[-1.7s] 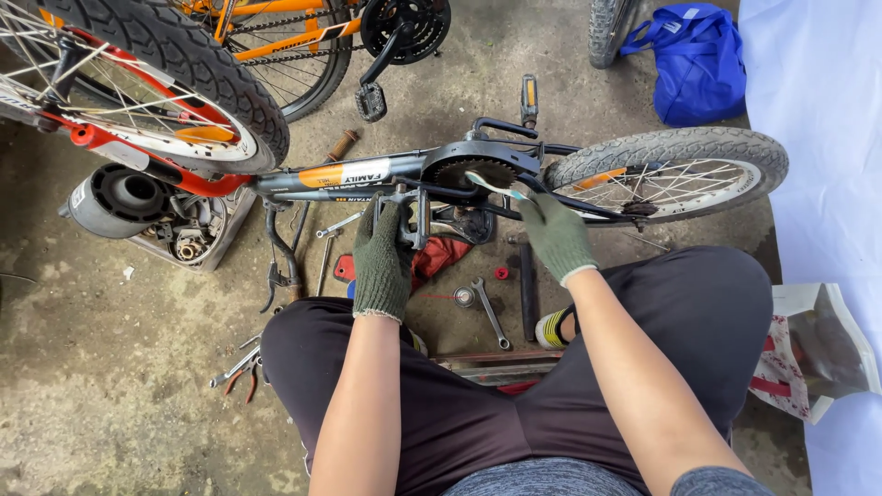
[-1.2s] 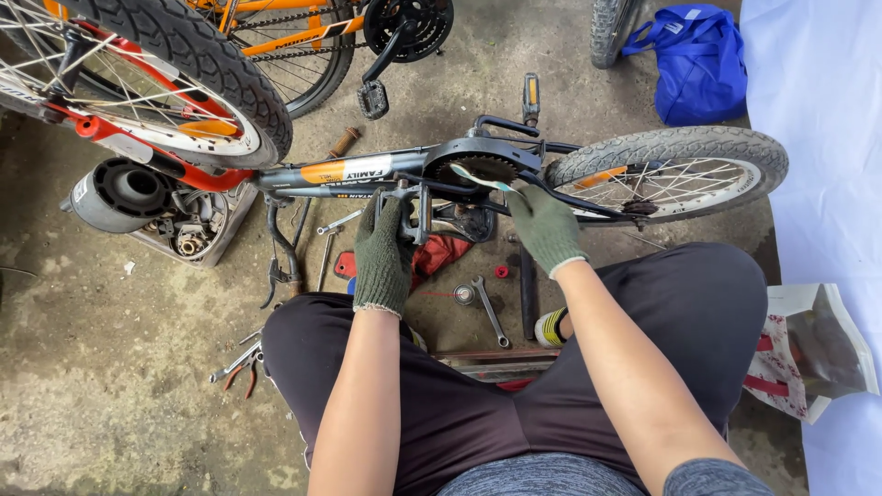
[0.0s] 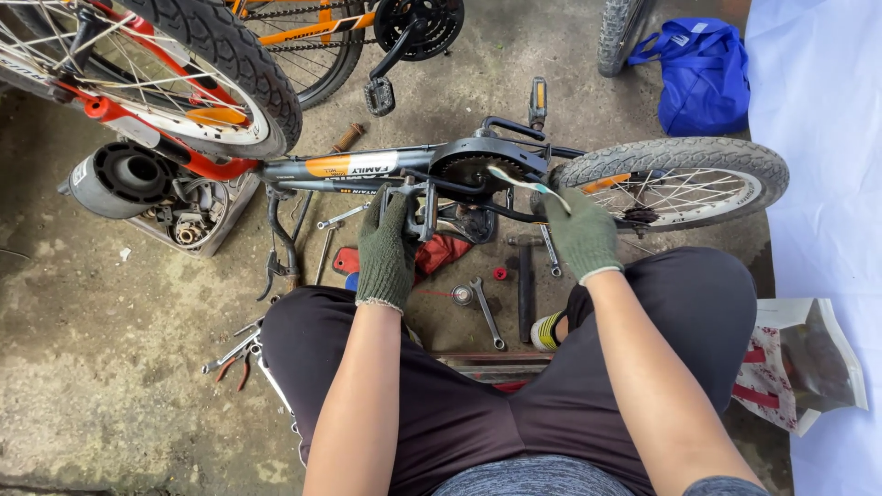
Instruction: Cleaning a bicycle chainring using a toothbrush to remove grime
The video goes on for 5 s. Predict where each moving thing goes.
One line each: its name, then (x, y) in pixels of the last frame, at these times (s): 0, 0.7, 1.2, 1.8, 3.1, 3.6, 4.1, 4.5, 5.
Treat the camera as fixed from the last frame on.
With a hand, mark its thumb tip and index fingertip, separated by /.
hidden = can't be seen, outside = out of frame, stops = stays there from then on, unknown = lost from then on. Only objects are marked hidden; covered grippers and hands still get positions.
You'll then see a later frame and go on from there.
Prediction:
white and teal toothbrush: (525, 185) (508, 182) (522, 181) (533, 194) (520, 202) (525, 198) (532, 186) (531, 186) (524, 195)
right hand: (545, 199)/(553, 202) (525, 195)/(531, 196) (546, 193)/(553, 189) (551, 206)/(560, 209) (548, 211)/(549, 200) (554, 207)/(554, 194) (548, 202)/(554, 195) (555, 194)/(558, 183) (551, 199)/(553, 192)

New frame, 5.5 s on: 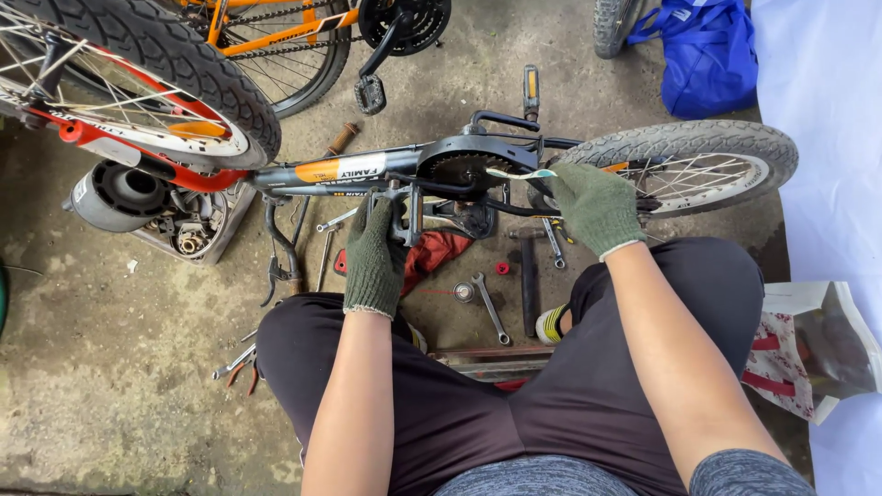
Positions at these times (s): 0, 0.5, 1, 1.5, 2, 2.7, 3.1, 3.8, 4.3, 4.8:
right hand: (552, 181)/(553, 173) (539, 193)/(542, 186) (551, 186)/(554, 177) (546, 193)/(547, 186) (546, 190)/(552, 184) (541, 190)/(543, 183) (547, 183)/(552, 179) (554, 184)/(554, 173) (545, 192)/(543, 187) (543, 187)/(549, 174)

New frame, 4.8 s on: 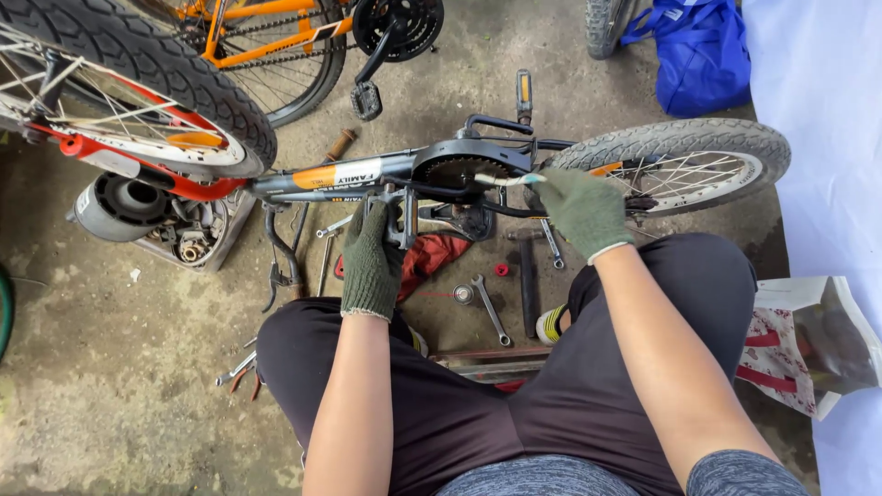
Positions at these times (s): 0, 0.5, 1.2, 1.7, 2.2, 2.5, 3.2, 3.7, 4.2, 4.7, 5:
right hand: (538, 186)/(544, 174) (543, 182)/(548, 181) (537, 184)/(541, 178) (536, 180)/(540, 174) (540, 184)/(541, 178) (550, 173)/(545, 171) (549, 180)/(549, 175) (521, 184)/(529, 173) (518, 182)/(531, 168) (509, 187)/(521, 175) (521, 184)/(532, 177)

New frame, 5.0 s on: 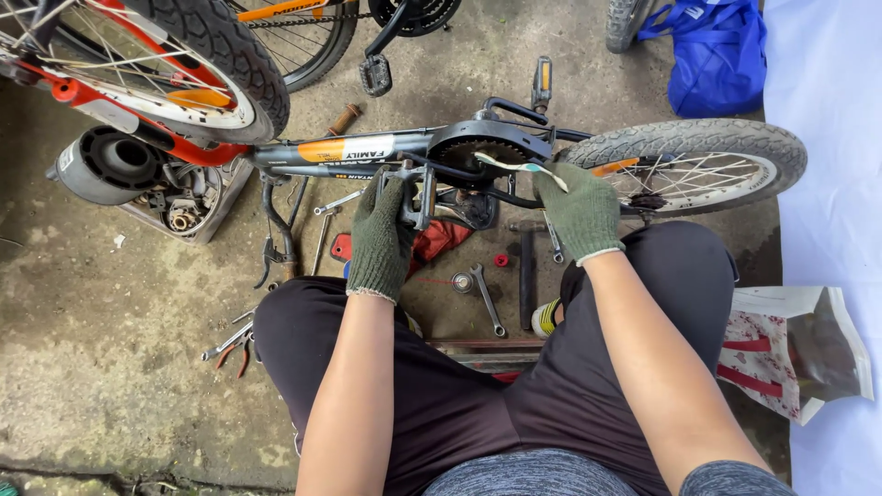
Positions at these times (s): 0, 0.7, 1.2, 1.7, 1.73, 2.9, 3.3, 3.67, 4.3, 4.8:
white and teal toothbrush: (518, 167) (495, 169) (516, 172) (513, 172) (512, 172) (532, 166) (530, 167) (525, 170) stops
right hand: (536, 178)/(546, 172) (509, 183)/(521, 178) (524, 183)/(534, 184) (529, 181)/(534, 184) (524, 184)/(529, 186) (550, 185)/(552, 179) (547, 188)/(545, 184) (553, 188)/(560, 175) (562, 185)/(565, 172) (555, 184)/(559, 181)

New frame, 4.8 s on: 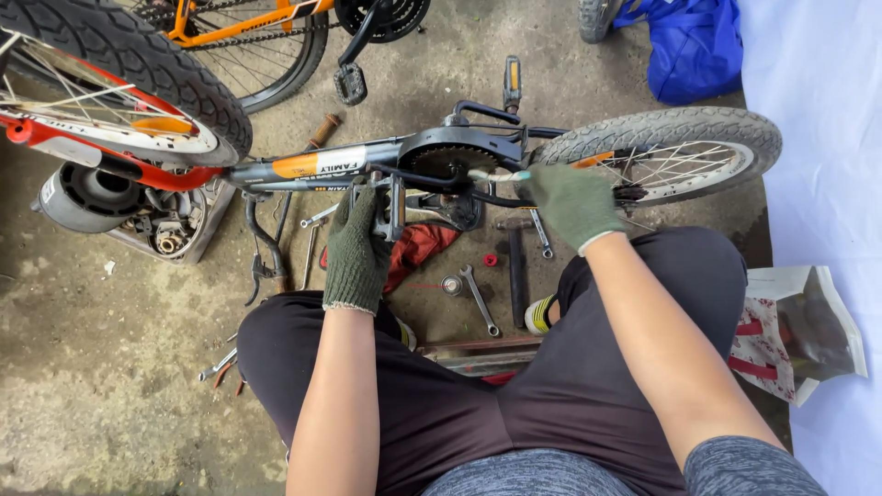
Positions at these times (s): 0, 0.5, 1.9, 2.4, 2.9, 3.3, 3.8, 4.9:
left hand: (372, 188)/(362, 176) (372, 192)/(362, 179) (368, 192)/(360, 178) (372, 193)/(362, 178) (388, 188)/(348, 158) (380, 189)/(345, 165) (377, 191)/(345, 167) (376, 200)/(347, 174)

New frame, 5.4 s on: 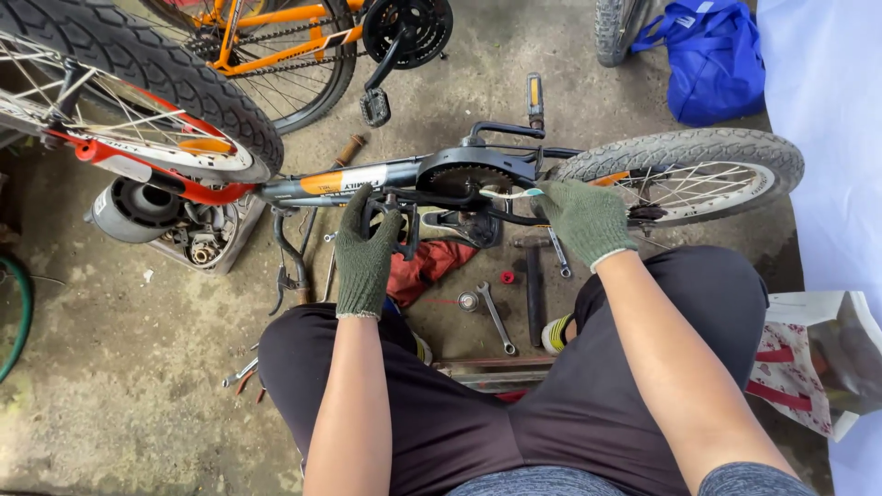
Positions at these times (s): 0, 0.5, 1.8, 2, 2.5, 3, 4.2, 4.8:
white and teal toothbrush: (514, 194) (518, 191) (499, 206) (497, 202) (517, 208) (507, 199) (512, 202) (528, 183)
right hand: (539, 203)/(544, 190) (552, 202)/(552, 189) (525, 220)/(527, 210) (520, 216)/(523, 208) (536, 210)/(541, 209) (528, 204)/(533, 203) (535, 203)/(538, 195) (555, 189)/(557, 177)

